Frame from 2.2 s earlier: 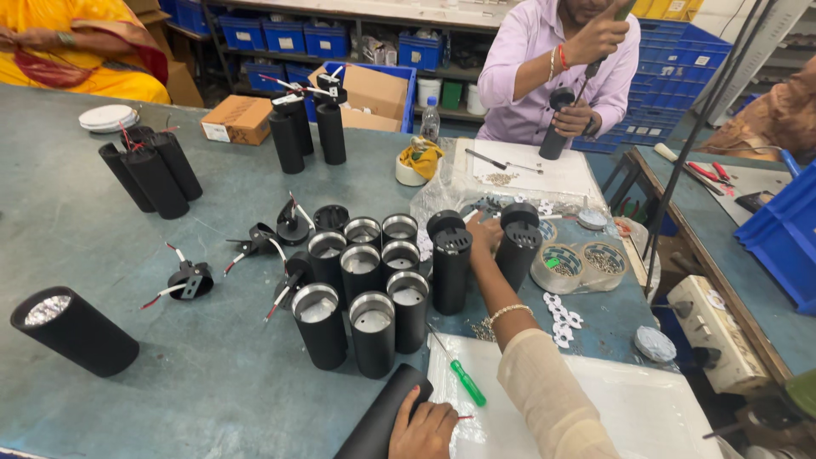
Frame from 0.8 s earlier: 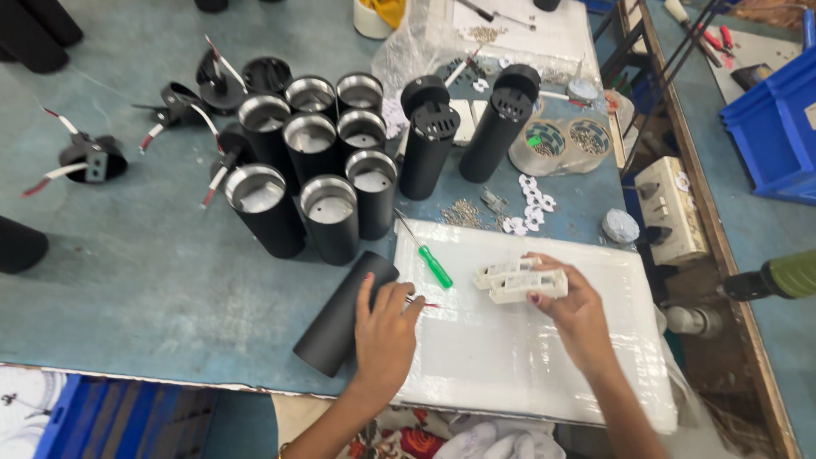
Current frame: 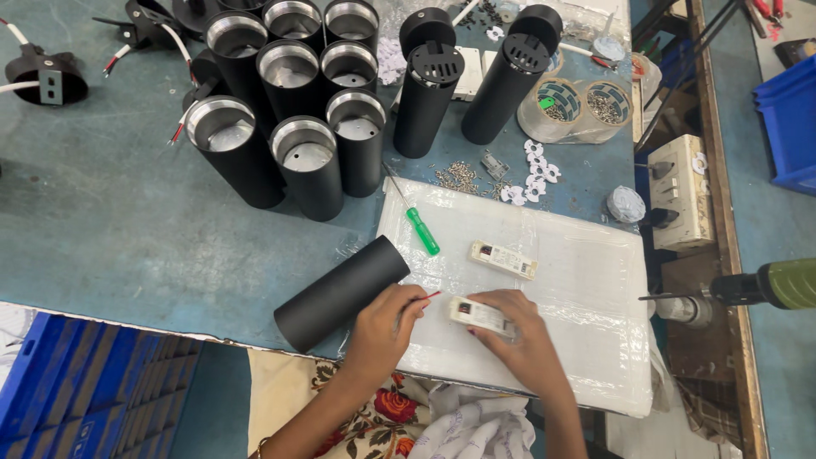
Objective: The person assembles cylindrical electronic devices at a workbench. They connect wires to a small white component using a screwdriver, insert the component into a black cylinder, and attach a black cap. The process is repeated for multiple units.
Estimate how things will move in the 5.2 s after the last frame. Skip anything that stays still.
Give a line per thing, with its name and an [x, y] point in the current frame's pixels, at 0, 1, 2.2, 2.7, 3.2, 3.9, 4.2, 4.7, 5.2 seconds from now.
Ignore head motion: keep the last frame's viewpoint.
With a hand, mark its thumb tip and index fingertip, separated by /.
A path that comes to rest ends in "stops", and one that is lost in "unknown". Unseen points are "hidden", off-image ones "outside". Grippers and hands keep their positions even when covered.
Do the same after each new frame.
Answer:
white LED driver: [482, 316] [454, 310] stops
green-handled screwdriver: [414, 218] [565, 307] [511, 308] [515, 311] [506, 319] [507, 319] [503, 318] [499, 313] [512, 312]
left hand: [417, 306]/[421, 296] [427, 310]/[429, 302] [431, 307]/[430, 301] [436, 304]/[433, 302] [430, 303]/[433, 291] [429, 303]/[430, 299] [427, 304]/[429, 299] [419, 307]/[431, 294] [425, 308]/[439, 302]
right hand: [469, 332]/[471, 301] [651, 289]/[593, 303] [571, 307]/[524, 324] [577, 306]/[530, 324] [563, 320]/[523, 333] [569, 324]/[525, 335] [563, 323]/[521, 333] [553, 308]/[520, 323] [578, 303]/[530, 322]

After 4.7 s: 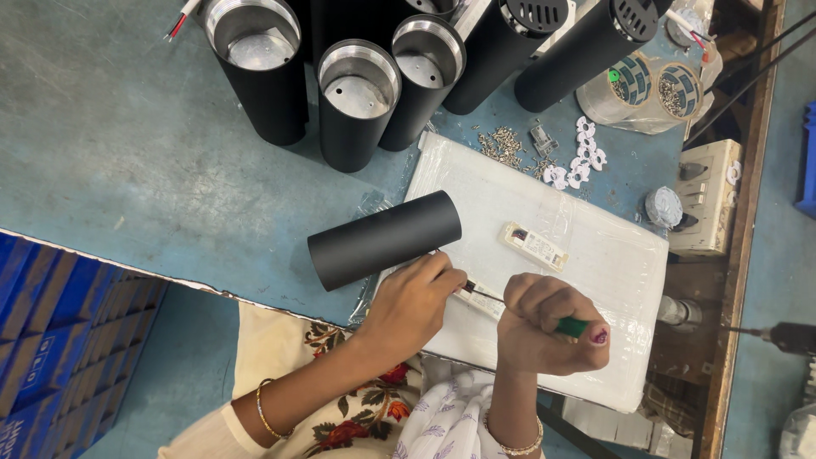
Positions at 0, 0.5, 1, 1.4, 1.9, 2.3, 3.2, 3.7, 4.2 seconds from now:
green-handled screwdriver: [542, 319] [552, 314] [580, 272] [594, 268] [601, 286] [606, 301] stops
small grey terminal cover: [538, 133] [538, 133] [538, 133] [538, 133] [538, 144] [555, 215] [480, 294] [464, 287] [465, 285]
left hand: [443, 292]/[459, 281] [449, 294]/[467, 290] [451, 291]/[450, 285] [438, 289]/[445, 285] stops
right hand: [608, 325]/[556, 329] [631, 322]/[565, 329] [571, 257]/[571, 270] [579, 252]/[577, 262] [537, 158]/[543, 131] [568, 225]/[569, 217] [474, 317]/[486, 280] [452, 304]/[462, 268] [454, 301]/[461, 267]

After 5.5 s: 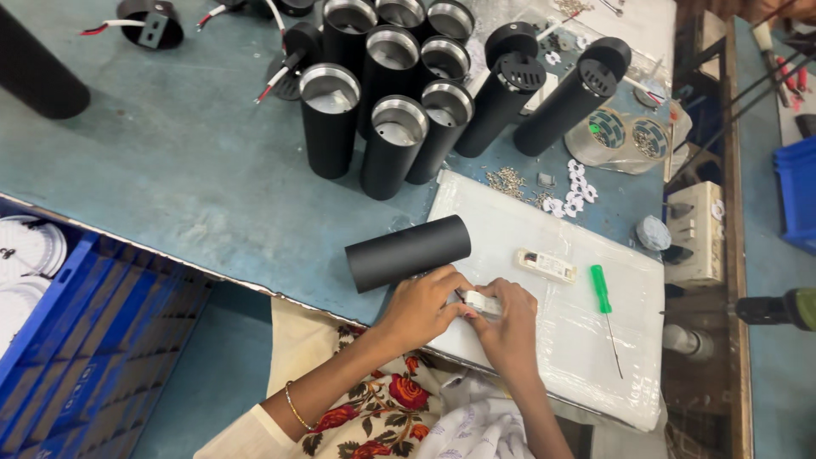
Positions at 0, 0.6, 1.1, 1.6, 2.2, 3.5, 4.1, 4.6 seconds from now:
black cylinder housing: [408, 252] [408, 252] [408, 252] [408, 252] [408, 252] [544, 337] [578, 324] [547, 322]
white LED driver: [482, 302] [480, 316] [456, 309] [433, 299] [437, 301] [633, 266] [475, 301] [454, 289]
small grey terminal cover: [464, 297] [466, 294] [456, 294] hidden hidden hidden hidden [479, 285]
left hand: [468, 307]/[465, 288] [444, 302]/[450, 287] [457, 312]/[451, 283] [427, 311]/[429, 289] [429, 315]/[434, 289] [539, 385]/[530, 321] [527, 361]/[505, 370] [454, 306]/[454, 276]
right hand: [464, 311]/[481, 294] [480, 288]/[464, 288] [460, 300]/[465, 274] [441, 313]/[442, 290] [442, 316]/[445, 295] [633, 298]/[615, 264] [494, 262]/[494, 279] [540, 304]/[548, 292]

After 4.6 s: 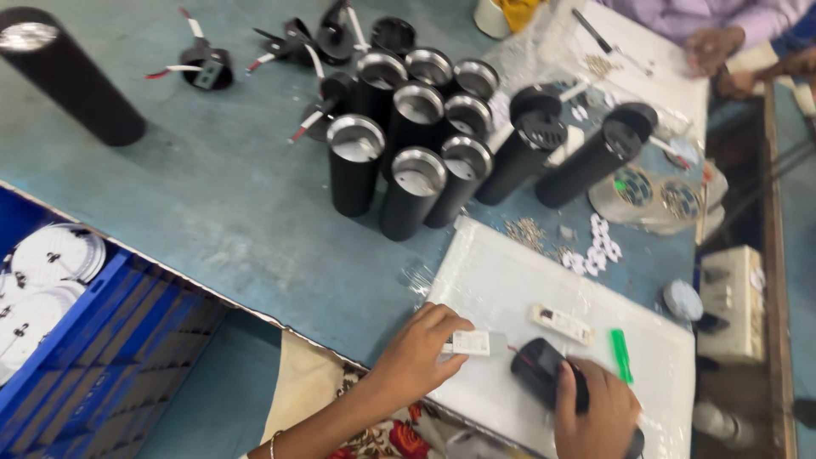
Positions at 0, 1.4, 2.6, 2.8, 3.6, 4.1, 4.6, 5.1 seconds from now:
black cylinder housing: [567, 390] [585, 384] [595, 388] stops
white LED driver: [472, 343] [488, 336] [488, 336] [488, 336] [478, 348] stops
green-handled screwdriver: [625, 370] [625, 370] [625, 370] [625, 370] [625, 370] [625, 370] [624, 362] [693, 415]
black cap with bracket and wires: [205, 68] [182, 195] [389, 294] [388, 296] [382, 300] [395, 310] stops
small grey terminal cover: [497, 343] hidden hidden hidden hidden [511, 355] stops
left hand: [469, 362]/[472, 331] [163, 185]/[187, 164] [413, 354]/[433, 336] [424, 349]/[435, 343] [437, 338]/[433, 328] [448, 346]/[448, 340] stops
right hand: [561, 370]/[570, 358] [607, 386]/[607, 367] [440, 361]/[441, 350] [452, 354]/[454, 340] [470, 366]/[474, 346] [472, 379]/[475, 361] [619, 353]/[639, 342] [767, 448]/[683, 429]

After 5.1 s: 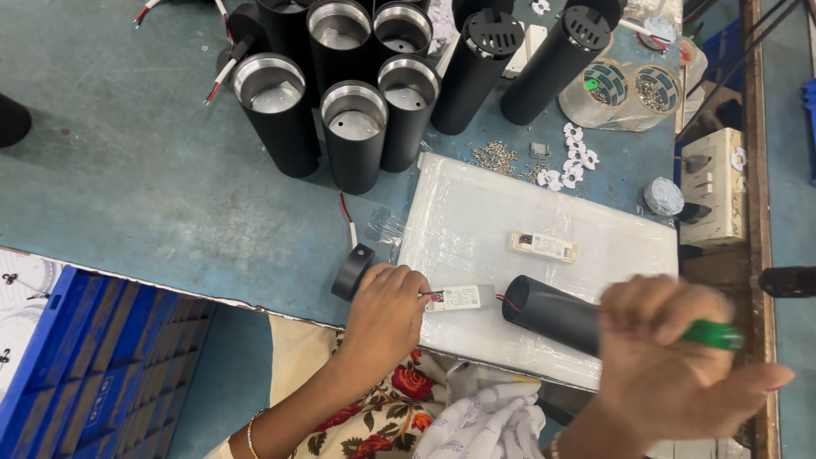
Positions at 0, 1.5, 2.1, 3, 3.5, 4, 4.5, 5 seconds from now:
green-handled screwdriver: [676, 329] [509, 312] [514, 319] [507, 318] [518, 322] stops
left hand: [425, 298]/[423, 293] [422, 299]/[418, 296] [421, 299]/[417, 294] [423, 299]/[420, 295] [428, 301]/[422, 296] [432, 305]/[434, 295] [429, 306]/[432, 279] [427, 312]/[431, 298]
right hand: [753, 353]/[665, 345] [547, 304]/[526, 334] [552, 314]/[539, 340] [534, 314]/[528, 339] [557, 313]/[542, 340] [538, 317]/[532, 344] stops

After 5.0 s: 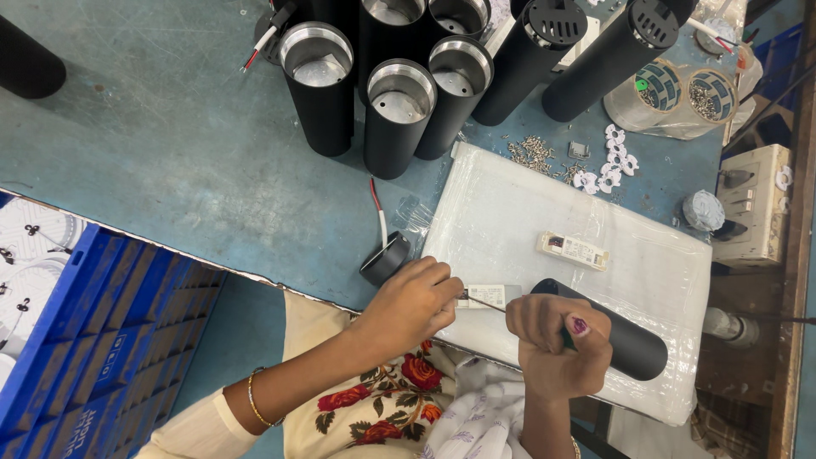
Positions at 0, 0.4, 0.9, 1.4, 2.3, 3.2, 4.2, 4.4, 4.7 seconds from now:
green-handled screwdriver: [543, 326] [545, 326] [542, 326] [545, 329] [532, 334] [612, 289] [505, 232] stops
small grey terminal cover: [579, 149] [579, 149] [579, 149] [579, 149] [579, 149] [579, 149] [574, 154] [581, 144] [522, 235]
left hand: [451, 307]/[456, 294] [450, 309]/[452, 299] [445, 308]/[448, 301] [447, 309]/[454, 299] [454, 309]/[456, 299] [452, 304]/[451, 296] [431, 298]/[435, 297] stops
right hand: [577, 326]/[564, 350] [579, 325]/[564, 349] [576, 327]/[562, 351] [578, 329]/[563, 352] [565, 336]/[550, 360] [624, 295]/[606, 314] [568, 161]/[589, 156] [572, 156]/[591, 139] [534, 255]/[540, 226]

